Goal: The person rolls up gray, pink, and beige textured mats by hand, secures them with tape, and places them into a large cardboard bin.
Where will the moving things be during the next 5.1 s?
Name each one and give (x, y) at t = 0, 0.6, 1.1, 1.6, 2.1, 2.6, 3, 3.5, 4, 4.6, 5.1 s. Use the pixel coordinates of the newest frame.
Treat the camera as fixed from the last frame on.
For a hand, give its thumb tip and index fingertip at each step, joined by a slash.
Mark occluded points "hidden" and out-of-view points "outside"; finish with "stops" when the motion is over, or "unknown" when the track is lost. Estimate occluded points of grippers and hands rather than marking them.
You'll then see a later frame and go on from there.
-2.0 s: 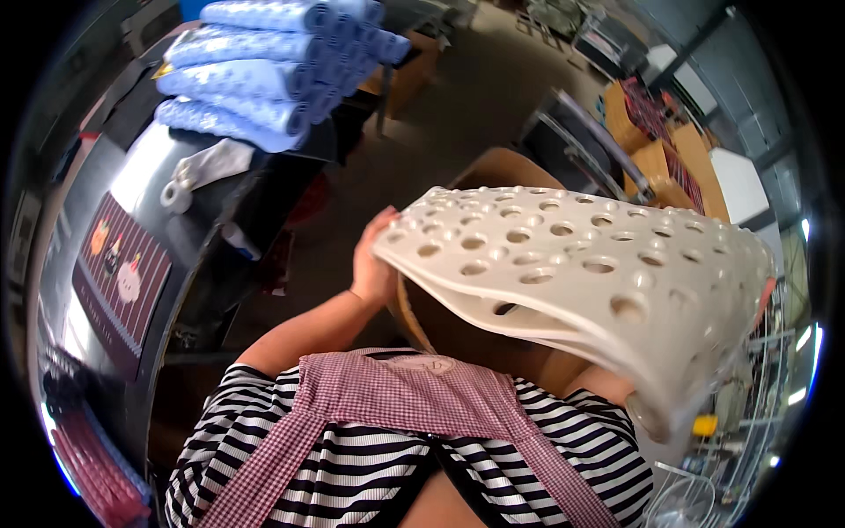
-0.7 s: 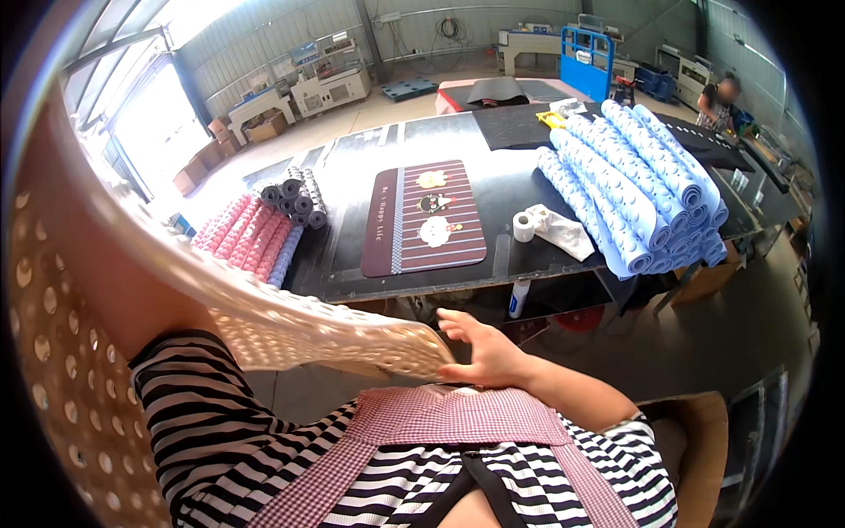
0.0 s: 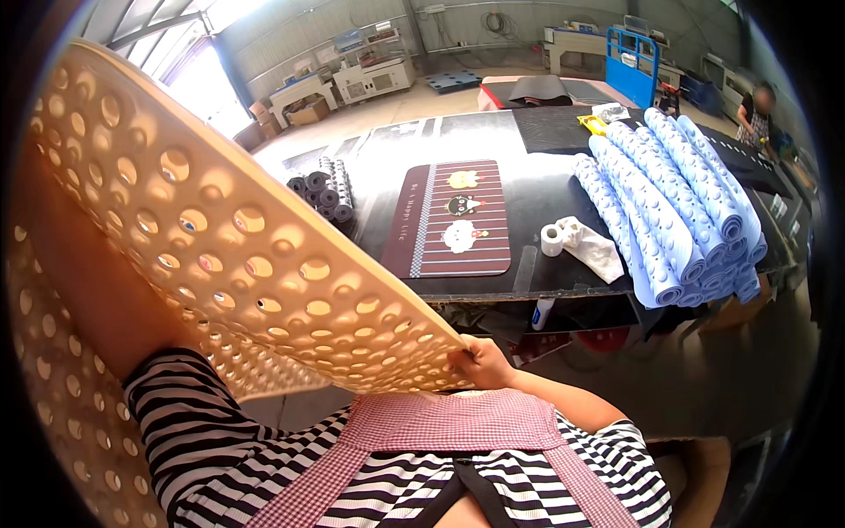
beige perforated bath mats: (244, 271) (438, 163) (445, 208) (450, 211) (492, 207) stops
beige perforated bath mats: hidden hidden hidden hidden (647, 520) (647, 520) (651, 519) (669, 518) (691, 514) (592, 475) (487, 426)
right hand: (446, 357)/(442, 354) (509, 248)/(513, 248) (530, 282)/(551, 269) (542, 291)/(555, 277) (552, 482)/(554, 482) (595, 524)/(591, 523) outside/(626, 522) outside outside outside (561, 462)/(598, 440)

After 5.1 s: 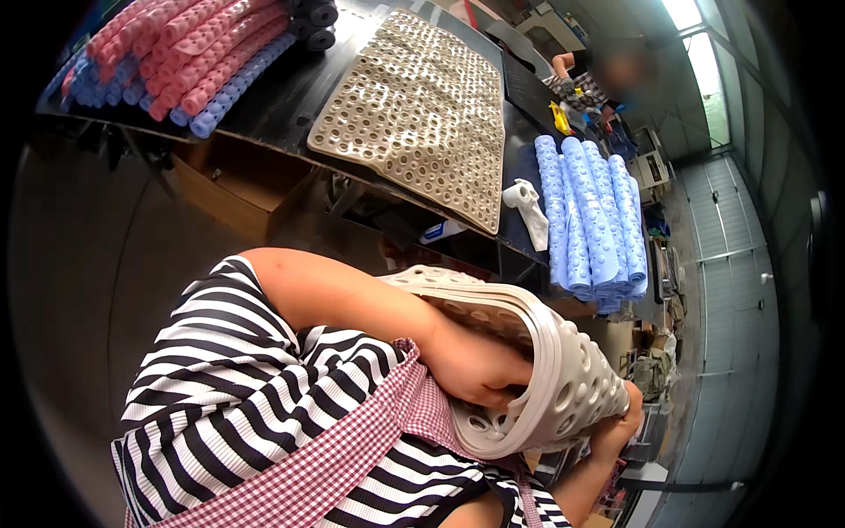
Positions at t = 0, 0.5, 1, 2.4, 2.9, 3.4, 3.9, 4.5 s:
beige perforated bath mats: (548, 370) (540, 360) (520, 330) (445, 101) (453, 94) (461, 73) (449, 75) (452, 91)
left hand: (502, 410)/(523, 404) (497, 404)/(524, 384) (485, 374)/(514, 353) (392, 64)/(388, 72) (403, 59)/(403, 67) (400, 26)/(409, 36) (358, 33)/(347, 25) (336, 65)/(329, 71)
right hand: (606, 395)/(616, 384) (609, 379)/(616, 363) (589, 369)/(612, 354) (446, 190)/(452, 180) (502, 141)/(491, 144) (516, 114)/(511, 111) (481, 106)/(487, 103) (486, 169)/(485, 170)

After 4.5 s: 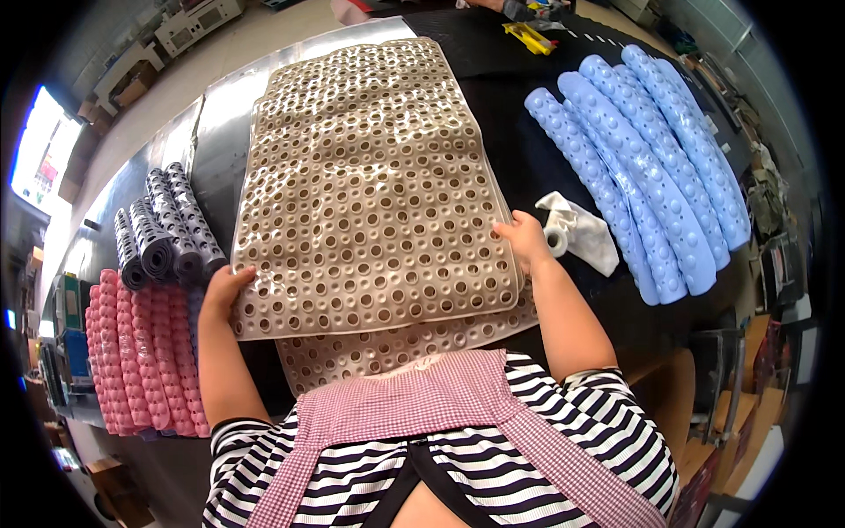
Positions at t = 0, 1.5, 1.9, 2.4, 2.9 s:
beige perforated bath mats: (370, 198) (357, 219) (374, 228) (374, 228) (368, 225)
left hand: (253, 270)/(256, 272) (248, 245)/(244, 241) (289, 335)/(280, 329) (293, 336)/(280, 334) (300, 328)/(286, 329)
right hand: (492, 227)/(494, 220) (506, 162)/(509, 154) (521, 258)/(530, 246) (521, 258)/(533, 244) (440, 306)/(450, 264)

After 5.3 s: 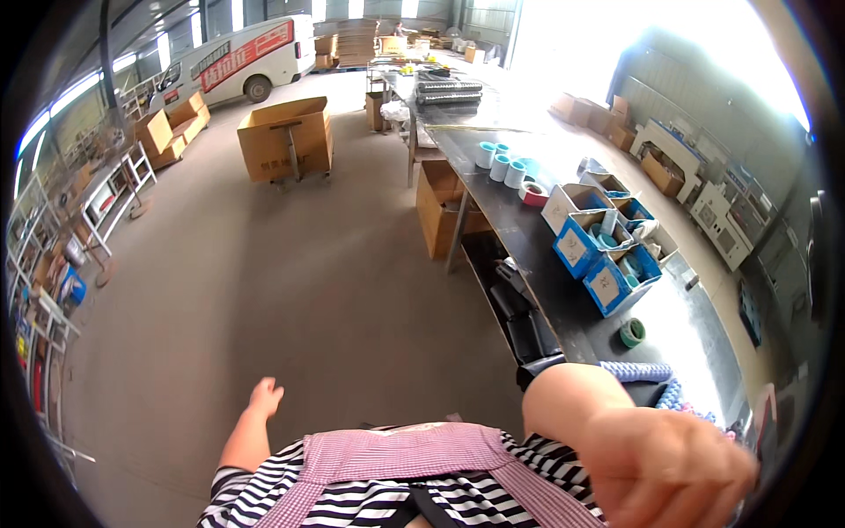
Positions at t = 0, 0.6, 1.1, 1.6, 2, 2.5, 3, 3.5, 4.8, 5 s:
left hand: (284, 393)/(275, 387) (264, 361)/(258, 372) (302, 203)/(296, 203) (313, 187)/(311, 192) (323, 151)/(319, 156) (352, 100)/(352, 100) (339, 100)/(337, 104) (357, 74)/(359, 74) (383, 72)/(385, 72) (382, 71)/(383, 71)
right hand: outside (376, 102)/(377, 104) (408, 204)/(410, 209) (399, 146)/(398, 148) (387, 131)/(386, 135) (387, 118)/(388, 122) (366, 89)/(366, 91) (376, 82)/(376, 82) (382, 74)/(382, 72) (382, 74)/(382, 72)

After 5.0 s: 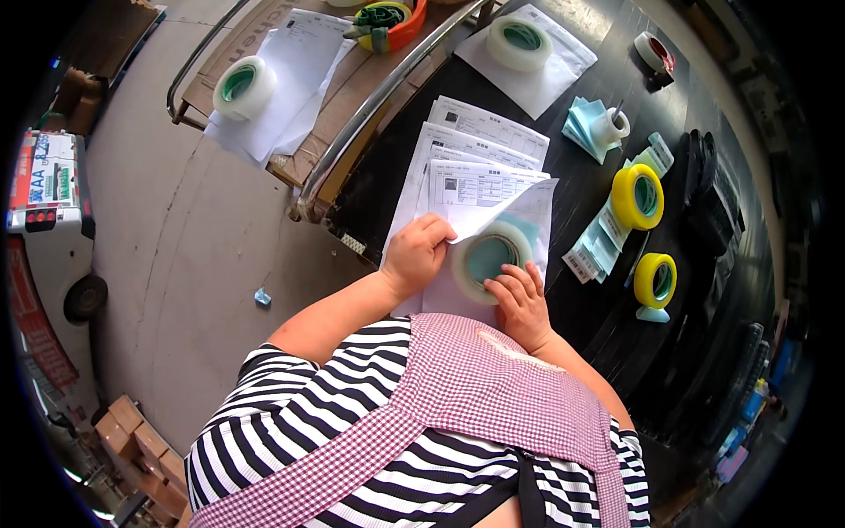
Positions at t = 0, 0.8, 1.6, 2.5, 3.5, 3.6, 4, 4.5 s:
white printed paper sheet: (486, 238) (498, 244) (499, 249) (492, 255) hidden hidden hidden hidden
left hand: (440, 240)/(449, 238) (439, 243)/(448, 246) (439, 238)/(442, 247) (425, 197)/(413, 154) (616, 468)/(620, 462) (620, 473)/(623, 468) (644, 496)/(643, 494) (655, 501)/(655, 498)
right hand: (501, 298)/(489, 284) (499, 309)/(488, 294) (496, 310)/(486, 293) (485, 338)/(492, 313) (560, 470)/(566, 462) (561, 475)/(564, 467) (585, 501)/(583, 498) (610, 504)/(609, 500)

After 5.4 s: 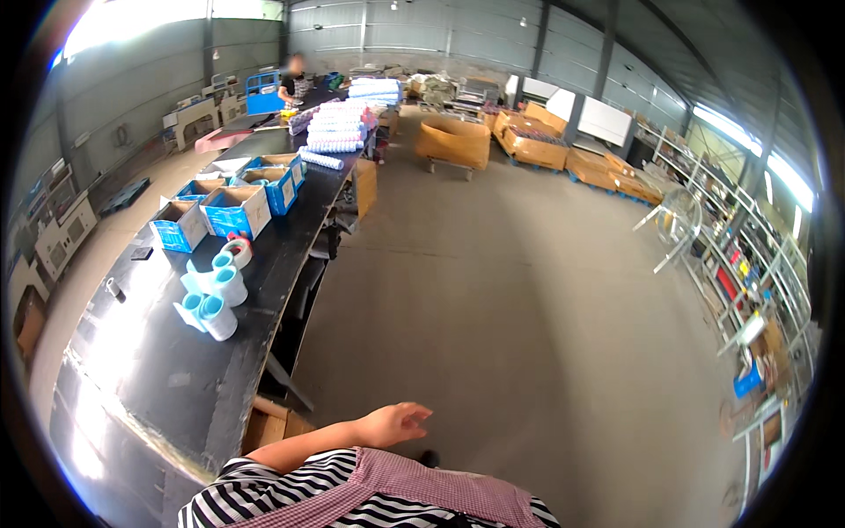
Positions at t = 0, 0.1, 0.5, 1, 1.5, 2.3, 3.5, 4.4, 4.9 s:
left hand: (423, 434)/(425, 414) (408, 401)/(406, 386) (389, 312)/(384, 313) (429, 202)/(430, 200) (424, 179)/(420, 180) (422, 144)/(421, 145) (383, 115)/(379, 115) (367, 122)/(360, 125) (368, 113)/(365, 114)
right hand: (496, 498)/(501, 495) (505, 471)/(509, 468) (483, 279)/(485, 275) (479, 275)/(482, 280) (470, 187)/(471, 187) (458, 177)/(459, 180) (430, 147)/(430, 149) (383, 114)/(381, 112) (379, 100)/(377, 100)

